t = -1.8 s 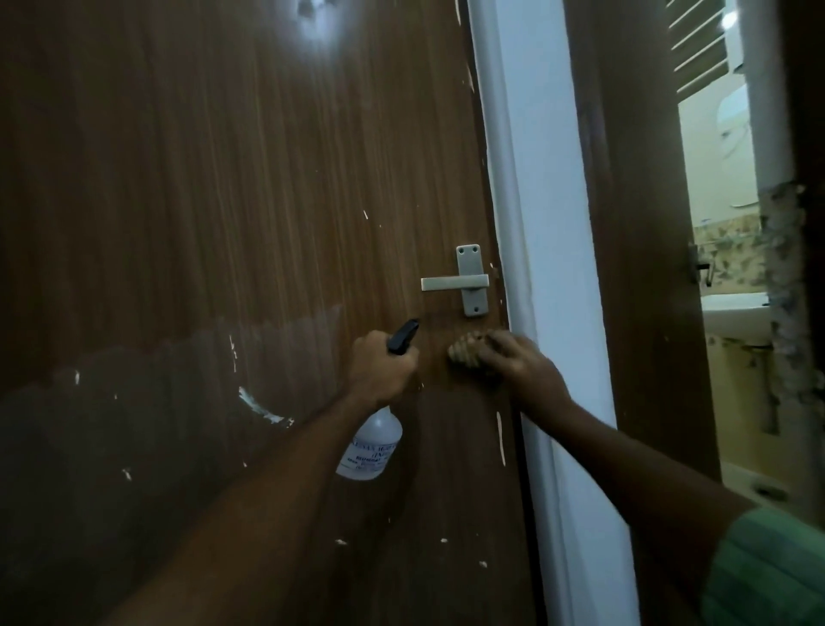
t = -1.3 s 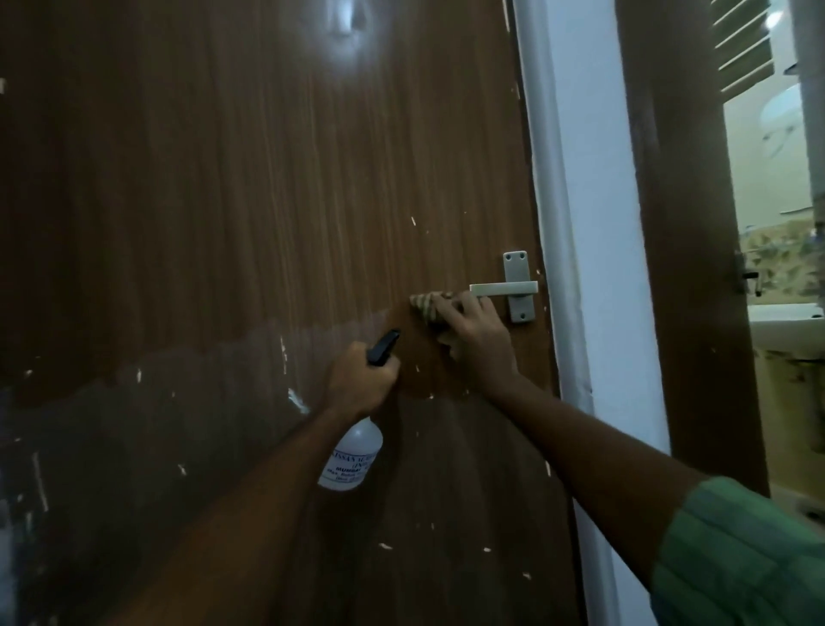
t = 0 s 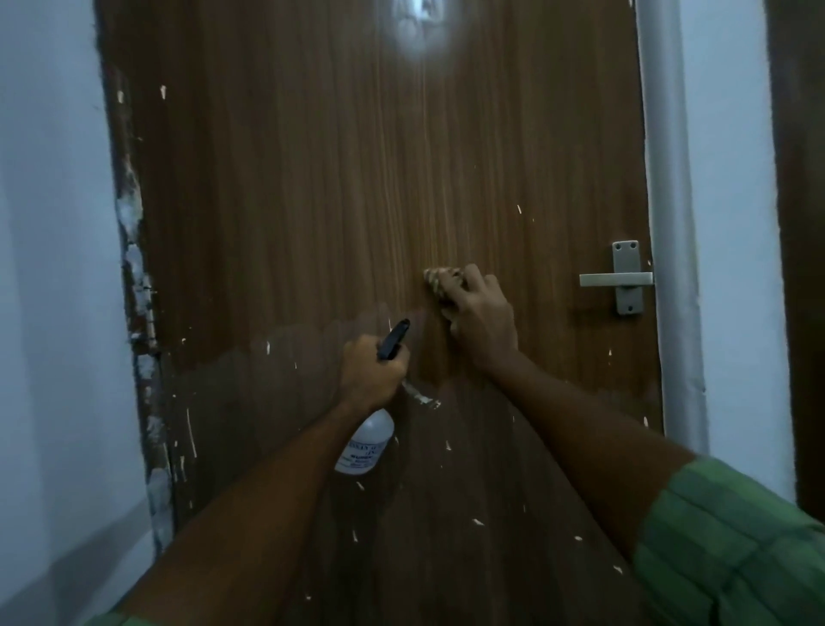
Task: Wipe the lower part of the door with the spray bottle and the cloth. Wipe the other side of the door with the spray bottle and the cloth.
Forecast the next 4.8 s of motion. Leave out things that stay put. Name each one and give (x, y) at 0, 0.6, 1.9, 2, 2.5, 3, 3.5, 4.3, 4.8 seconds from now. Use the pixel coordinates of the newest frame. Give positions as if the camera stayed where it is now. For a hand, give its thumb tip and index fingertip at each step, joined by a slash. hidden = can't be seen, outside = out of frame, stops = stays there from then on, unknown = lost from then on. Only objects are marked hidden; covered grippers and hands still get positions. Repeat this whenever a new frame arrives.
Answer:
white spray bottle with black nozzle: (371, 426) (362, 455) (237, 476) (228, 471) (189, 468) (155, 492) (157, 490) (128, 505) (121, 517)
yellow and dark striped cloth: (443, 285) (412, 376) (310, 370) (301, 317) (257, 341) (230, 415) (195, 365) (170, 398) (166, 390)
left hand: (400, 351)/(396, 371) (387, 369)/(385, 392) (278, 389)/(272, 409) (266, 389)/(256, 413) (228, 380)/(227, 397) (195, 400)/(193, 418) (175, 395)/(170, 415) (146, 407)/(148, 426) (138, 418)/(138, 439)
right hand: (446, 312)/(445, 274) (415, 383)/(387, 354) (322, 378)/(288, 349) (314, 335)/(299, 298) (268, 368)/(256, 326) (243, 430)/(209, 406) (204, 379)/(187, 350) (182, 415)/(147, 400) (177, 408)/(149, 386)

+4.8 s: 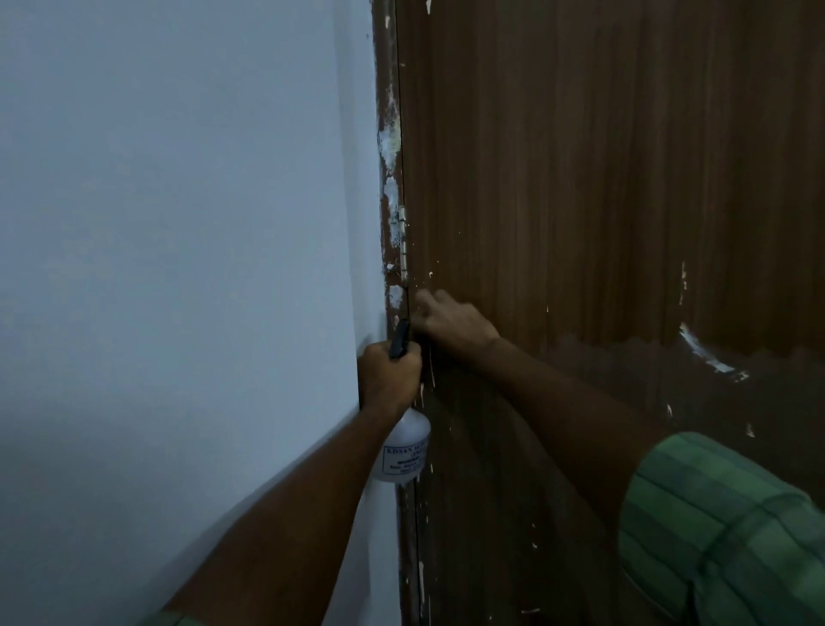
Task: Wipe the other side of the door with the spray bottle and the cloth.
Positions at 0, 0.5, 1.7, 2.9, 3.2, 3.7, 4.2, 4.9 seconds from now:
white spray bottle with black nozzle: (405, 428) (408, 465) (433, 446) (519, 443) (537, 437) (568, 433) (603, 430) (625, 429)
yellow and dark striped cloth: (419, 320) (420, 307) (482, 356) (576, 357) (594, 420) (627, 385) (697, 322) (706, 402)
left hand: (410, 341)/(416, 361) (411, 379)/(418, 397) (456, 363)/(457, 379) (551, 361)/(548, 381) (571, 352)/(568, 374) (605, 348)/(604, 370) (642, 344)/(640, 370) (667, 338)/(671, 361)
right hand: (428, 338)/(405, 315) (440, 333)/(425, 300) (501, 374)/(487, 343) (611, 375)/(575, 340) (637, 452)/(593, 414) (668, 415)/(633, 372) (698, 357)/(703, 301) (724, 452)/(701, 392)

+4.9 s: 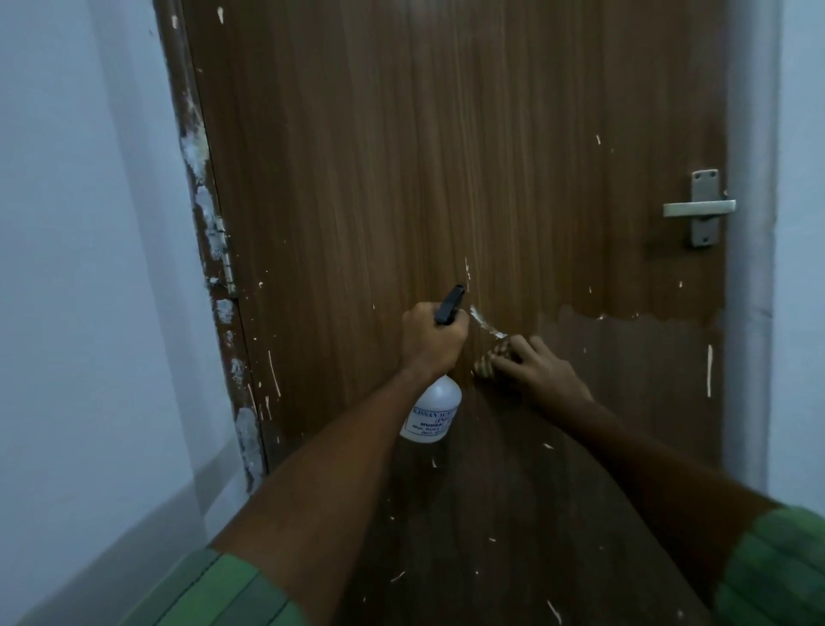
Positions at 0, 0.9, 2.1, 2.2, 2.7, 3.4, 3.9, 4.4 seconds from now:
white spray bottle with black nozzle: (436, 394) (511, 405) (615, 403) (624, 400) (665, 417) (672, 479) (665, 506) (672, 508)
yellow and dark striped cloth: (494, 361) (561, 381) (660, 340) (669, 344) (705, 329) (702, 335) (699, 343) (681, 373)
left hand: (457, 317)/(459, 334) (528, 331)/(522, 353) (629, 332)/(633, 351) (643, 329)/(640, 352) (686, 348)/(688, 366) (695, 410)/(696, 430) (695, 435)/(691, 451) (688, 429)/(686, 455)
right hand: (508, 396)/(489, 355) (589, 406)/(561, 375) (676, 356)/(670, 328) (687, 356)/(676, 333) (726, 353)/(713, 322) (720, 356)/(707, 328) (722, 362)/(713, 340) (696, 390)/(694, 367)

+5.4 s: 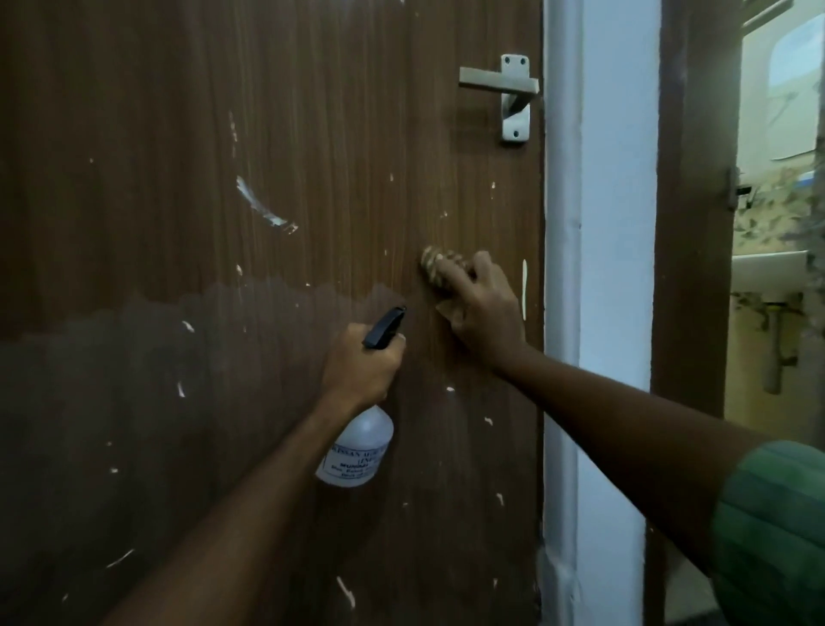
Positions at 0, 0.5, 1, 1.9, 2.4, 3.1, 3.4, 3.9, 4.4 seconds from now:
white spray bottle with black nozzle: (362, 427) (319, 414) (269, 430) (133, 459) (67, 478) outside outside outside outside
yellow and dark striped cloth: (441, 270) (379, 320) (330, 363) (219, 305) (181, 264) (84, 301) (65, 387) (24, 295) outside
left hand: (398, 335)/(392, 357) (355, 314)/(351, 341) (305, 328)/(303, 353) (172, 344)/(163, 378) (113, 358)/(103, 391) (58, 377)/(37, 410) outside outside outside
right hand: (440, 301)/(446, 257) (373, 349)/(357, 308) (343, 377)/(299, 356) (250, 319)/(192, 287) (191, 311)/(179, 255) (120, 327)/(81, 279) (109, 381)/(37, 367) (64, 331)/(24, 279) (19, 383)/outside

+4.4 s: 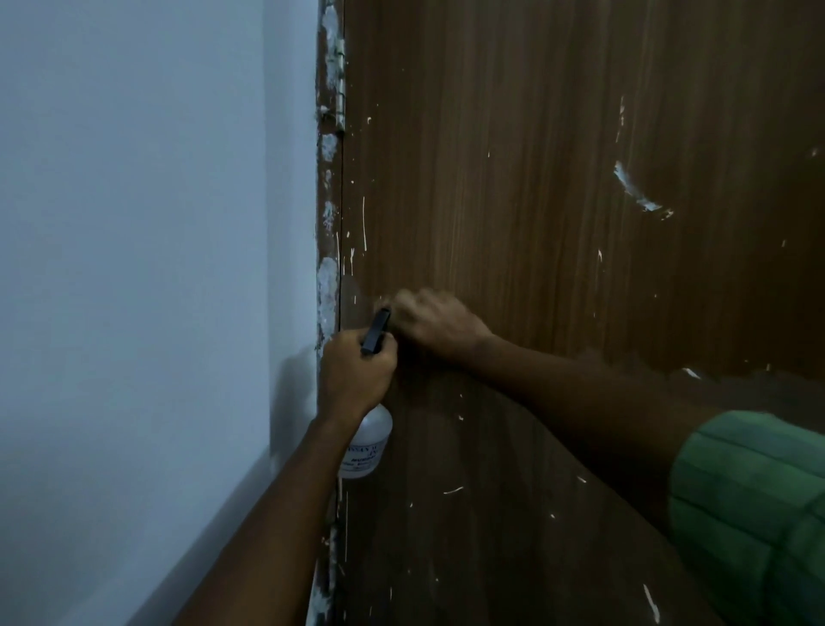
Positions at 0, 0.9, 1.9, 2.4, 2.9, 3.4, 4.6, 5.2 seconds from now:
white spray bottle with black nozzle: (367, 425) (342, 430) (344, 492) (336, 499) (353, 499) (374, 492) (508, 465) (478, 476)
yellow and dark striped cloth: (394, 315) (356, 286) (344, 366) (342, 348) (370, 357) (405, 400) (547, 349) (521, 399)
left hand: (388, 334)/(388, 361) (353, 338)/(351, 368) (351, 408)/(352, 432) (339, 409)/(340, 434) (361, 412)/(361, 431) (391, 404)/(392, 425) (533, 377)/(530, 402) (503, 390)/(503, 412)
right hand: (415, 334)/(388, 304) (379, 319)/(360, 278) (367, 371)/(335, 351) (373, 368)/(347, 335) (394, 394)/(376, 352) (414, 445)/(388, 400) (544, 387)/(542, 353) (527, 429)/(525, 387)

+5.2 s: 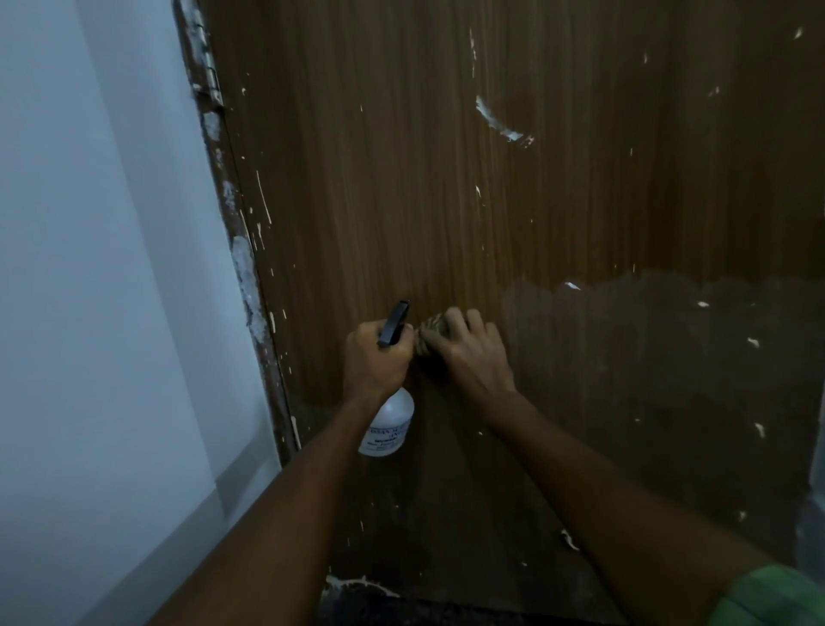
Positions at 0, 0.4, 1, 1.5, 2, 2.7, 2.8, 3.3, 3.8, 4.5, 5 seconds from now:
white spray bottle with black nozzle: (391, 407) (424, 403) (470, 382) (512, 385) (546, 383) (610, 389) (615, 389) (661, 391) (703, 398) (714, 419) (696, 473)
yellow and dark striped cloth: (432, 336) (470, 326) (517, 288) (559, 338) (594, 349) (662, 285) (672, 344) (703, 350) (762, 311) (777, 359) (770, 407)
left hand: (406, 329)/(406, 348) (445, 325)/(445, 343) (489, 304)/(488, 323) (535, 304)/(535, 325) (569, 301)/(571, 321) (636, 305)/(639, 325) (645, 306)/(648, 327) (694, 306)/(696, 328) (742, 310)/(744, 332) (757, 336)/(747, 360) (734, 397)/(722, 420)
right hand: (441, 361)/(433, 325) (479, 351)/(460, 315) (521, 322)/(520, 281) (572, 371)/(561, 329) (606, 373)/(592, 336) (660, 318)/(675, 272) (673, 387)/(684, 331) (710, 382)/(709, 336) (769, 334)/(769, 295) (801, 398)/(792, 348) (800, 441)/(775, 395)

